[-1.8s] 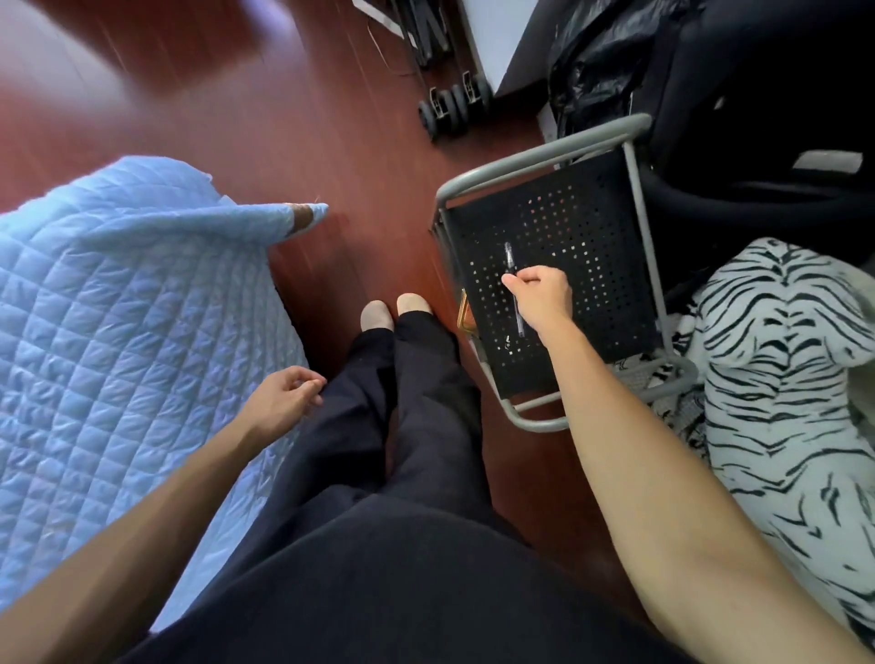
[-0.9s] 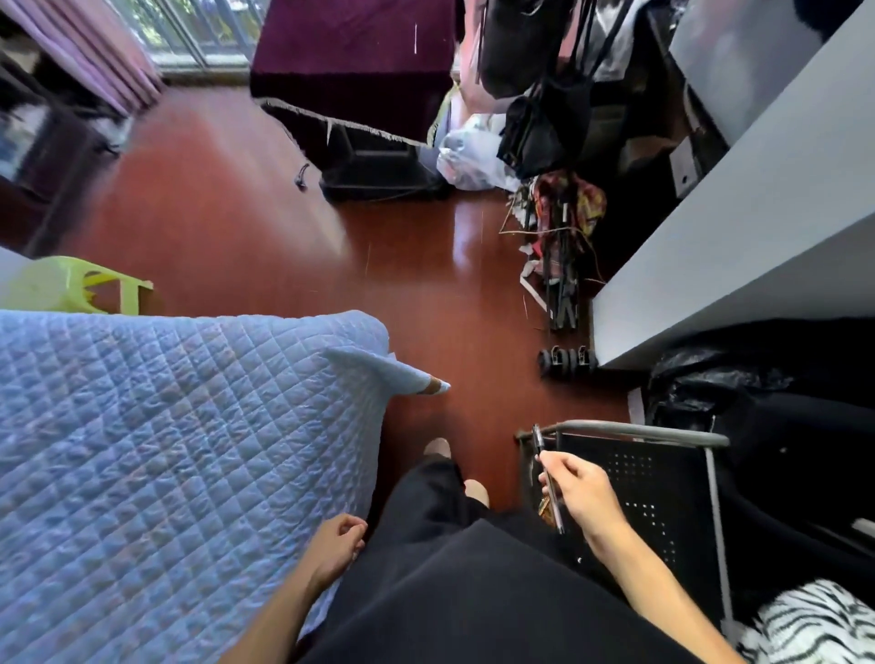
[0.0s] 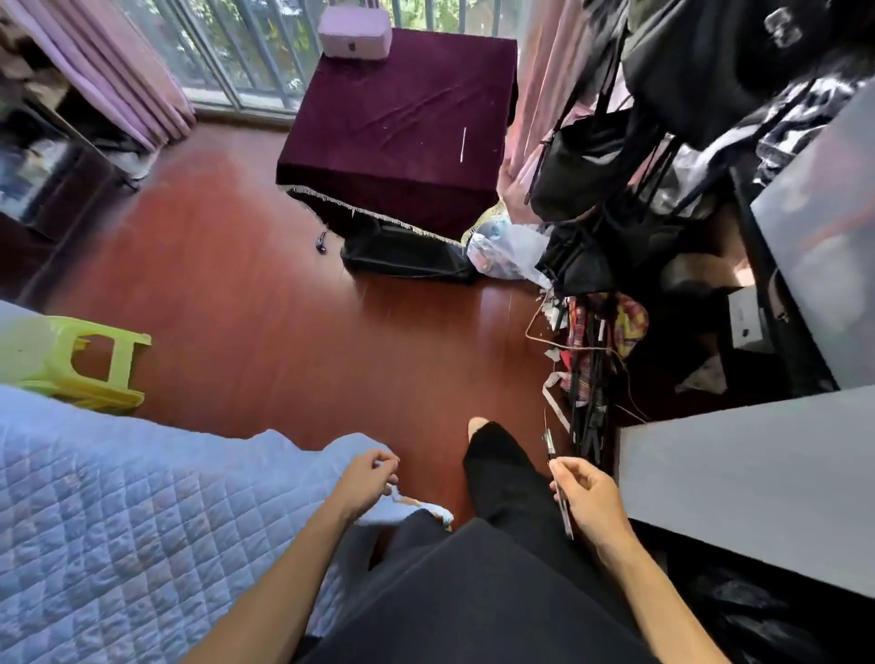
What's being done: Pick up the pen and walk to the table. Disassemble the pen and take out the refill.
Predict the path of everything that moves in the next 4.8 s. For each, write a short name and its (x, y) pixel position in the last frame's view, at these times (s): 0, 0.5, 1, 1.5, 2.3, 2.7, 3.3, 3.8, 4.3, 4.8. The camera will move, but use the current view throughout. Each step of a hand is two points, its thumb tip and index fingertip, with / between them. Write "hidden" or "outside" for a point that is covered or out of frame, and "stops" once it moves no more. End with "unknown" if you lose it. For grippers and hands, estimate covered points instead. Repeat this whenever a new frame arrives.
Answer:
pen barrel with black grip: (561, 494) (517, 320) (449, 223) (428, 149) (387, 68) (371, 42) (370, 8) (372, 36) (388, 105) (387, 114)
clear pen cap with clip: (550, 442) (489, 284) (427, 191) (414, 123) (391, 39) (380, 15) outside (376, 29) (391, 98) (390, 107)
left hand: (387, 467)/(395, 472) (353, 464)/(357, 468) (315, 316)/(322, 317) (305, 222)/(311, 229) (313, 86)/(316, 93) (370, 21)/(376, 27) (369, 8)/(375, 18) (370, 34)/(372, 45) (386, 101)/(394, 104) (386, 111)/(393, 111)
right hand: (552, 467)/(547, 471) (501, 301)/(497, 307) (438, 210)/(434, 211) (423, 139)/(417, 142) (391, 56)/(386, 57) (376, 38)/(374, 36) (378, 1)/outside (375, 38)/(367, 35) (393, 104)/(386, 103) (392, 114)/(387, 115)

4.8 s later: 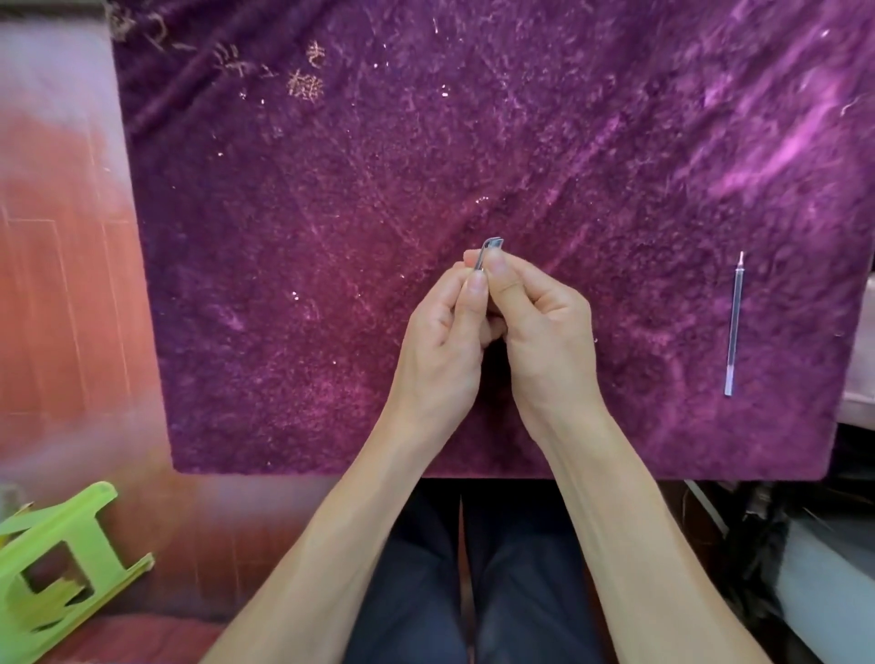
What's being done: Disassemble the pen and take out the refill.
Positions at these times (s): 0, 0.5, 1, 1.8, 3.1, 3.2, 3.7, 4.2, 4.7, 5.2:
pen barrel with black grip: (480, 278) (464, 260) (425, 278) (460, 301) (476, 403) (474, 409) (482, 406) (478, 401) (474, 402) (471, 397)
clear pen cap with clip: (489, 252) (486, 216) (450, 123) stops
small metal pen tip cone: hidden hidden (427, 242) (472, 250) (505, 336) (500, 341) (513, 347) (506, 326) (510, 332) (527, 303)
left hand: (478, 276)/(514, 295) (472, 248)/(503, 245) (424, 253)/(447, 269) (465, 275)/(473, 278) (487, 353)/(522, 375) (485, 352)/(528, 378) (492, 350)/(500, 371) (481, 348)/(497, 368) (485, 354)/(500, 354) (484, 357)/(498, 348)
right hand: (492, 263)/(471, 258) (499, 219)/(491, 216) (452, 101)/(453, 96) (494, 243)/(486, 251) (507, 322)/(502, 347) (504, 322)/(501, 350) (510, 332)/(502, 341) (513, 321)/(492, 316) (523, 322)/(506, 321) (542, 299)/(526, 291)

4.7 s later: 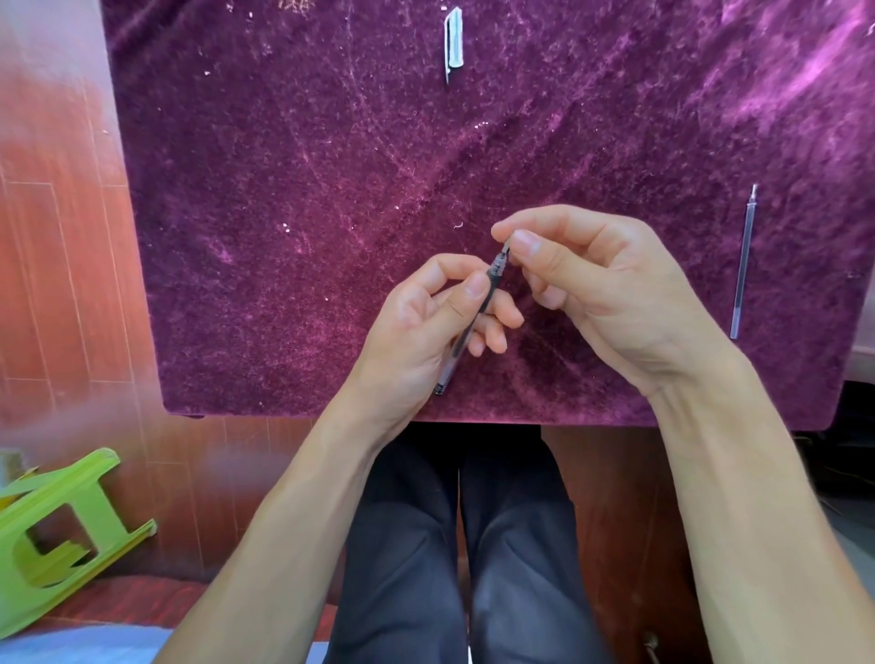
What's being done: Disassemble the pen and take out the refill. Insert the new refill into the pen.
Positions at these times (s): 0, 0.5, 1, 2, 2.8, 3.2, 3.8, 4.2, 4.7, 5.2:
pen barrel with black grip: (468, 330) (465, 324) (447, 297) (432, 279) (467, 324) (473, 329) (509, 314) (541, 314) (517, 304) (522, 300)
small metal pen tip cone: (506, 249) (524, 217) (510, 151) (487, 40) stops
thin pen refill: hidden (502, 248) (459, 199) (434, 169) (493, 230) (505, 236) (579, 211) (738, 140) (843, 236) (822, 254)
left hand: (480, 279)/(496, 280) (478, 281)/(494, 271) (450, 250)/(471, 234) (433, 229)/(455, 215) (473, 274)/(496, 261) (481, 276)/(503, 267) (521, 279)/(536, 270) (554, 279)/(575, 270) (530, 251)/(548, 238) (534, 245)/(550, 232)
right hand: (520, 242)/(502, 238) (540, 215)/(523, 206) (526, 154)/(528, 146) (494, 48)/(490, 32) (500, 260)/(492, 251) (510, 257)/(501, 250) (592, 170)/(578, 182) (734, 79)/(719, 99) (827, 171)/(826, 177) (800, 191)/(796, 194)

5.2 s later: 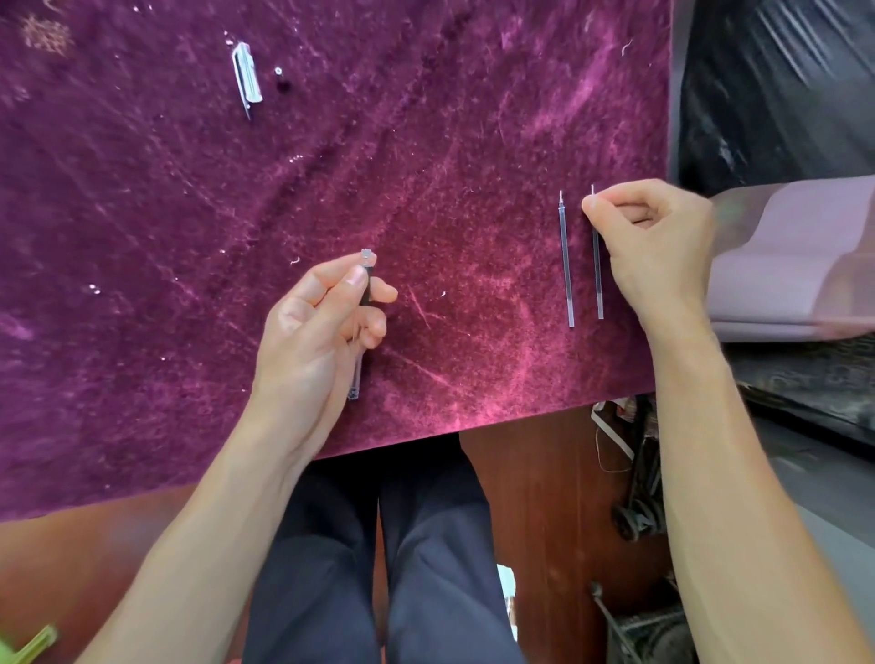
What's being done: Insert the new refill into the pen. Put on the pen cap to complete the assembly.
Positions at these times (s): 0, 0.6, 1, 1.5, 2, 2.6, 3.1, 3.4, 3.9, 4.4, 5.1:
pen barrel with black grip: (361, 331) (357, 337) (359, 343) (318, 359) (286, 377) (276, 381) (285, 378) (300, 370) (295, 349) (291, 342) (280, 315)
thin pen refill: (597, 256) (579, 250) stops
thin pen refill: (566, 259) (566, 259) (574, 260) (459, 228) (356, 219) (347, 226) (354, 220) (340, 215) (318, 243) (309, 248) (292, 219)
left hand: (360, 277)/(377, 261) (357, 284)/(375, 269) (358, 292)/(375, 276) (313, 307)/(330, 288) (275, 325)/(296, 307) (272, 329)/(294, 314) (285, 324)/(305, 312) (300, 322)/(319, 310) (292, 298)/(314, 285) (285, 294)/(309, 282) (266, 262)/(288, 249)
right hand: (593, 195)/(592, 197) (557, 197)/(563, 207) (567, 199)/(561, 214) (490, 168)/(484, 184) (389, 164)/(383, 174) (374, 169)/(367, 177) (384, 162)/(378, 170) (356, 149)/(350, 163) (319, 200)/(314, 207) (313, 249)/(301, 258) (308, 183)/(302, 173)

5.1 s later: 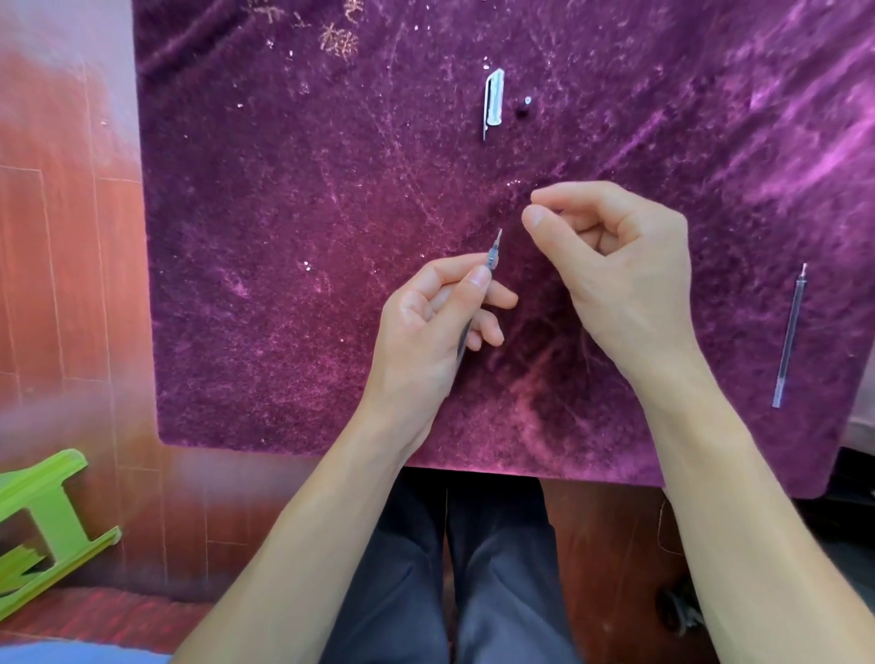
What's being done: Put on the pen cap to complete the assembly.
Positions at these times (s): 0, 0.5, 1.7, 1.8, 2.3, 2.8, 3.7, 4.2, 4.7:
pen barrel with black grip: (469, 329) (466, 302) (477, 344) (478, 347) (480, 377) (488, 362) (504, 362) (504, 356) (497, 350)
small metal pen tip cone: (528, 103) (528, 103) (522, 258) (521, 270) (518, 295) (528, 283) (551, 284) (543, 274) (536, 265)
thin pen refill: (498, 240) (491, 212) (513, 273) hidden hidden hidden hidden hidden hidden
left hand: (475, 277)/(490, 268) (474, 249)/(491, 241) (488, 305)/(505, 298) (488, 307)/(508, 298) (488, 324)/(521, 318) (495, 316)/(517, 310) (512, 318)/(532, 311) (508, 310)/(539, 319) (502, 302)/(528, 310)
right hand: (538, 212)/(535, 202) (535, 97)/(541, 80) (537, 255)/(526, 254) (534, 264)/(526, 269) (527, 306)/(510, 310) (525, 299)/(530, 314) (539, 299)/(535, 305) (539, 288)/(518, 288) (532, 273)/(513, 279)

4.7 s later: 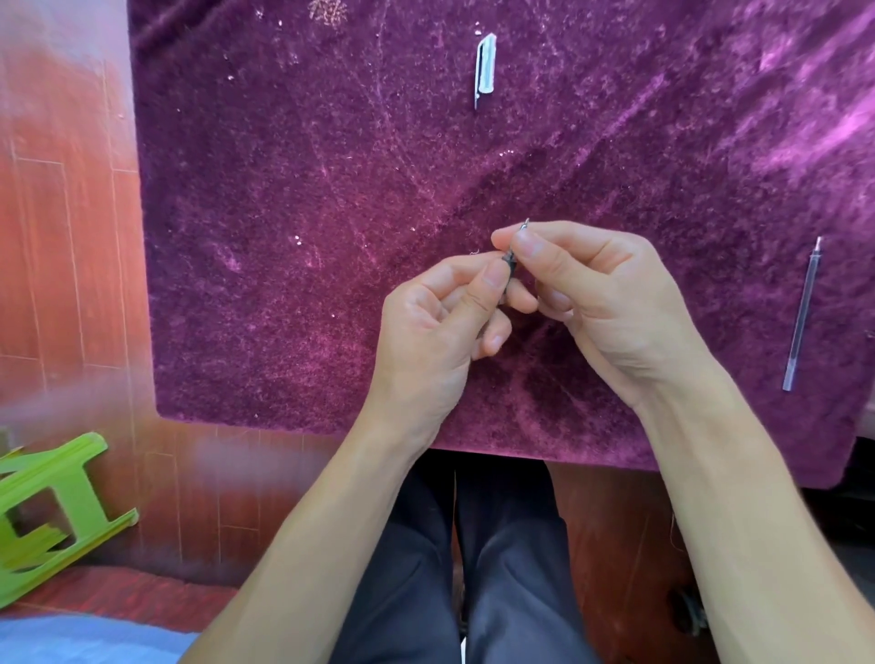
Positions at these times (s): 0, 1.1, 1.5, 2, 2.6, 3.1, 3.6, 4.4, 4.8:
pen barrel with black grip: (484, 322) (458, 332) (437, 299) (427, 293) (452, 291) (476, 310) (481, 313) (492, 323) (500, 325)
clear pen cap with clip: (485, 66) (485, 66) (485, 66) (486, 74) (516, 97) (525, 192) (520, 225) (527, 246) (522, 253)
small metal pen tip cone: (522, 231) (488, 225) (449, 195) (446, 193) (481, 202) (517, 229) hidden hidden hidden
left hand: (490, 272)/(517, 280) (470, 266)/(487, 265) (441, 249)/(456, 223) (435, 245)/(443, 215) (456, 268)/(471, 258) (479, 292)/(496, 292) (484, 290)/(496, 290) (492, 309)/(505, 309) (508, 321)/(502, 319)
right hand: (520, 240)/(500, 246) (487, 225)/(481, 231) (512, 60)/(515, 64) (468, 33)/(497, 25) (526, 73)/(527, 68) (538, 170)/(544, 158) (529, 209)/(537, 195) (528, 230)/(540, 226) (525, 236)/(531, 223)

